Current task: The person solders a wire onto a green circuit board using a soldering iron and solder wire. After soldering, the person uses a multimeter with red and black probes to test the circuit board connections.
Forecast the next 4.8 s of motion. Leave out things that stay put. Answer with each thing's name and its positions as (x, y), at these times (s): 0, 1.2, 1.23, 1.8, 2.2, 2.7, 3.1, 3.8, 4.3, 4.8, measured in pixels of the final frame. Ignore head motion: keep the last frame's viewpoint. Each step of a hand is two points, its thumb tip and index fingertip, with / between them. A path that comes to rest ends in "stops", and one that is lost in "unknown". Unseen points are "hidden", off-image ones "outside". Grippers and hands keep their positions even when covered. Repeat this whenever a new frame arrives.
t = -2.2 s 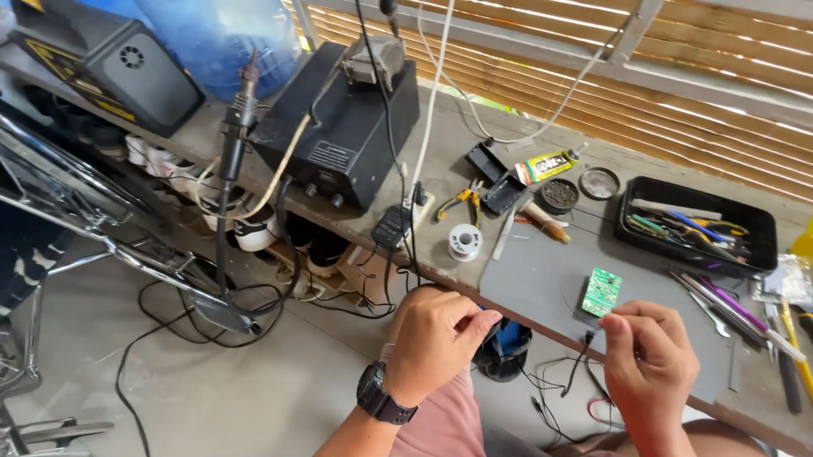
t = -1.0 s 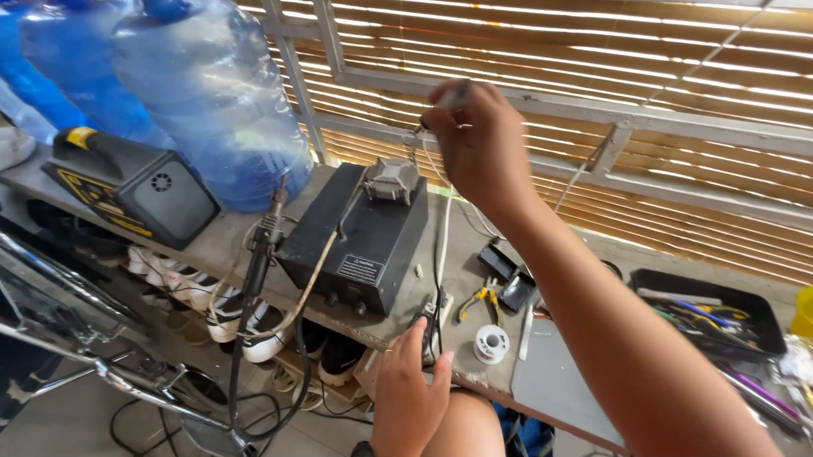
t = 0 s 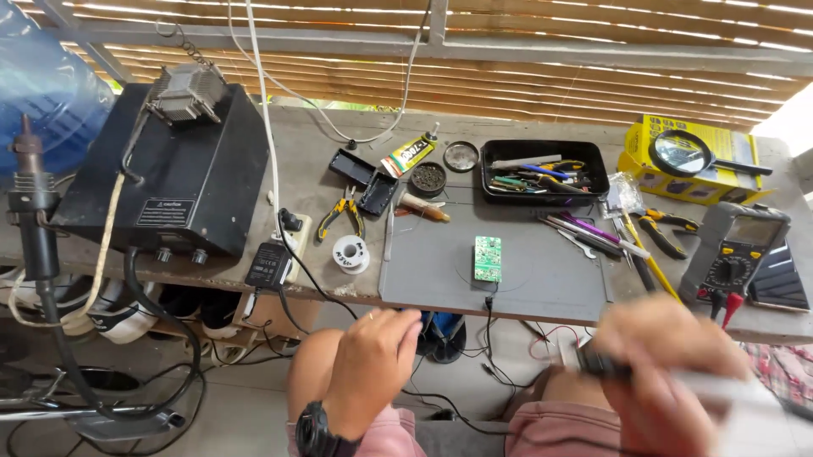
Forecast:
soldering iron with white handle: (642, 377) (588, 278) (586, 275) (546, 271) (554, 272) (525, 202) (483, 170) (570, 222) (548, 236) (537, 238)
metal tweezers: (389, 235) (389, 235) (389, 235) (400, 225) (409, 218) (421, 208) (414, 204) (438, 197) (454, 202) (459, 203)
left hand: (414, 325)/(417, 322) (451, 266)/(447, 268) (451, 269)/(448, 270) (389, 231)/(400, 243) (401, 211)/(396, 215) (414, 221)/(417, 219) (405, 217)/(411, 217) (428, 209)/(432, 205) (450, 201)/(448, 213) (456, 201)/(453, 214)
right hand: (646, 373)/(642, 363) (594, 270)/(592, 265) (592, 270)/(589, 265) (544, 273)/(540, 264) (552, 272)/(549, 264) (503, 198)/(511, 181) (464, 163)/(472, 160) (560, 208)/(559, 207) (544, 223)/(545, 222) (525, 230)/(532, 224)

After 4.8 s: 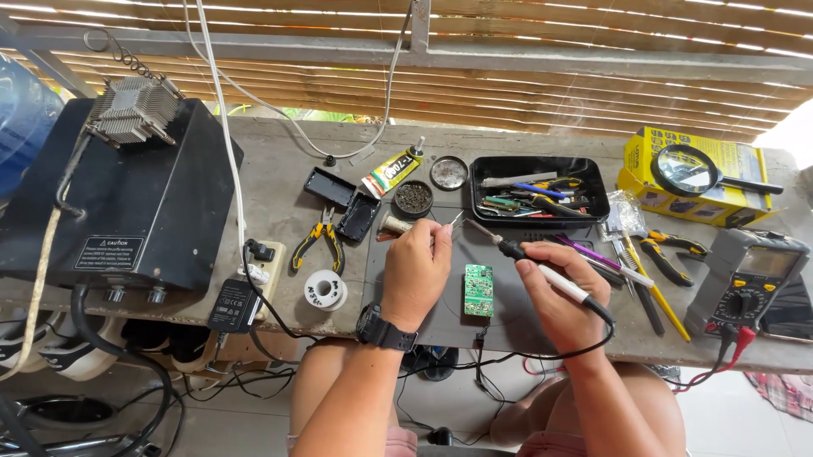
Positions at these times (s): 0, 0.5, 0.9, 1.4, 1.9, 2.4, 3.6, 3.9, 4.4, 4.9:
soldering iron with white handle: (533, 264) (507, 275) (504, 277) (545, 261) (537, 265) (506, 274) (495, 285) (507, 279) (529, 275) (531, 275)
metal tweezers: (448, 227) (442, 226) (440, 225) (448, 221) (446, 222) (446, 225) (441, 229) (445, 230) (438, 230) (428, 231)
left hand: (444, 225)/(442, 238) (438, 223)/(436, 237) (436, 224)/(435, 236) (443, 225)/(441, 233) (441, 225)/(439, 234) (440, 225)/(438, 237) (436, 231)/(433, 242) (441, 234)/(435, 247) (431, 229)/(433, 241) (424, 230)/(422, 241)
right hand: (520, 260)/(528, 253) (500, 278)/(490, 284) (505, 283)/(485, 296) (541, 258)/(540, 252) (528, 265)/(538, 254) (504, 287)/(488, 293) (499, 305)/(479, 306) (501, 291)/(499, 288) (515, 278)/(528, 268) (518, 276)/(531, 266)

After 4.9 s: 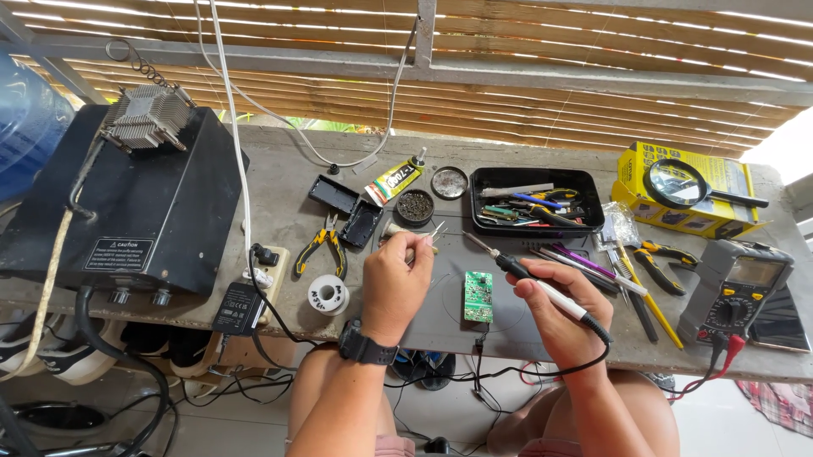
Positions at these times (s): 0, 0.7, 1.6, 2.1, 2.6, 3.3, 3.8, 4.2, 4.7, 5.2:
soldering iron with white handle: (530, 281) (504, 290) (527, 252) (476, 202) (474, 209) (560, 291) stops
metal tweezers: (429, 237) (432, 244) (428, 262) (444, 266) stops
left hand: (426, 236)/(424, 247) (428, 244)/(425, 256) (427, 262)/(423, 262) (423, 270)/(424, 264) (426, 269)/(423, 272) (433, 254)/(436, 257) (438, 258)/(442, 264) (439, 260)/(442, 265) (439, 258)/(442, 265) (424, 244)/(430, 249)
right hand: (516, 281)/(529, 272) (501, 298)/(490, 303) (515, 253)/(520, 240) (454, 198)/(463, 194) (453, 205)/(462, 196) (559, 280)/(558, 279) stops

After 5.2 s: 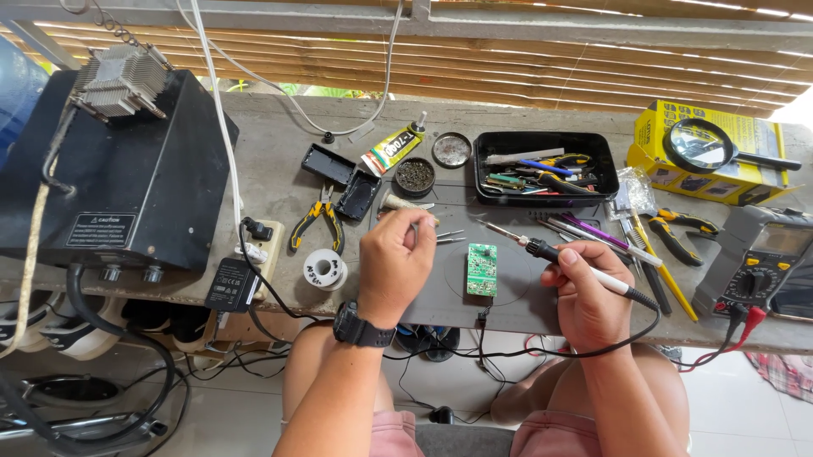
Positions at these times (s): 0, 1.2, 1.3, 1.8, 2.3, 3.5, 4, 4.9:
soldering iron with white handle: (568, 263) (558, 265) (560, 265) (558, 265) (565, 266) (599, 298) (600, 311) (599, 313)
left hand: (425, 216)/(431, 221) (398, 171)/(397, 181) (394, 172)/(393, 187) (396, 175)/(395, 184) (416, 200)/(416, 204) (457, 278)/(456, 282) (460, 284)/(455, 294) (474, 294)/(466, 305)
right hand: (566, 251)/(566, 250) (553, 256)/(554, 252) (556, 257)/(554, 256) (554, 257)/(555, 254) (564, 260)/(563, 251) (591, 295)/(590, 289) (588, 304)/(590, 301) (588, 305)/(589, 305)

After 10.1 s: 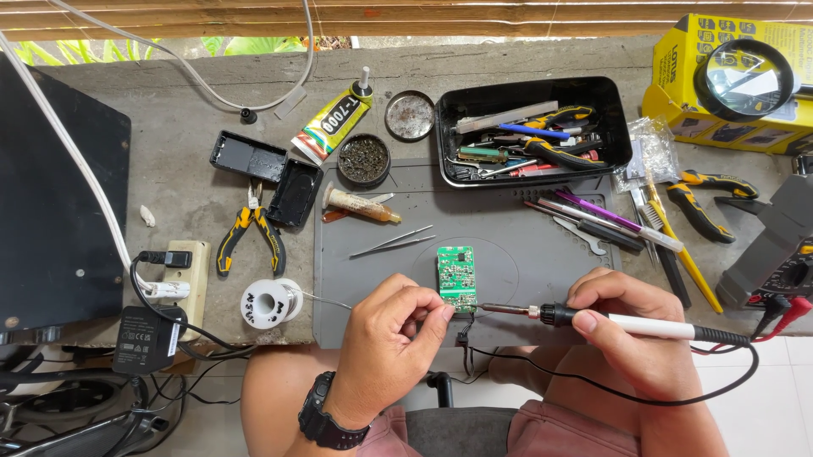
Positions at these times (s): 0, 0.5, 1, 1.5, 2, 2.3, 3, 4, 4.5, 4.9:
soldering iron with white handle: (593, 320) (593, 321) (595, 321) (592, 321) (592, 320) (592, 321) (591, 319) (589, 314) (586, 302) (583, 294)
left hand: (446, 308)/(440, 321) (446, 308)/(442, 321) (446, 308)/(442, 320) (446, 309)/(442, 319) (446, 308)/(442, 320) (447, 307)/(441, 320) (444, 308)/(440, 320) (442, 308)/(436, 321) (441, 332)/(428, 347) (422, 357)/(422, 384)
right hand: (577, 315)/(575, 313) (577, 315)/(576, 312) (581, 316)/(580, 311) (577, 316)/(575, 312) (575, 315)/(575, 311) (577, 316)/(576, 311) (577, 314)/(575, 312) (574, 306)/(572, 309) (571, 292)/(572, 302) (575, 285)/(572, 292)

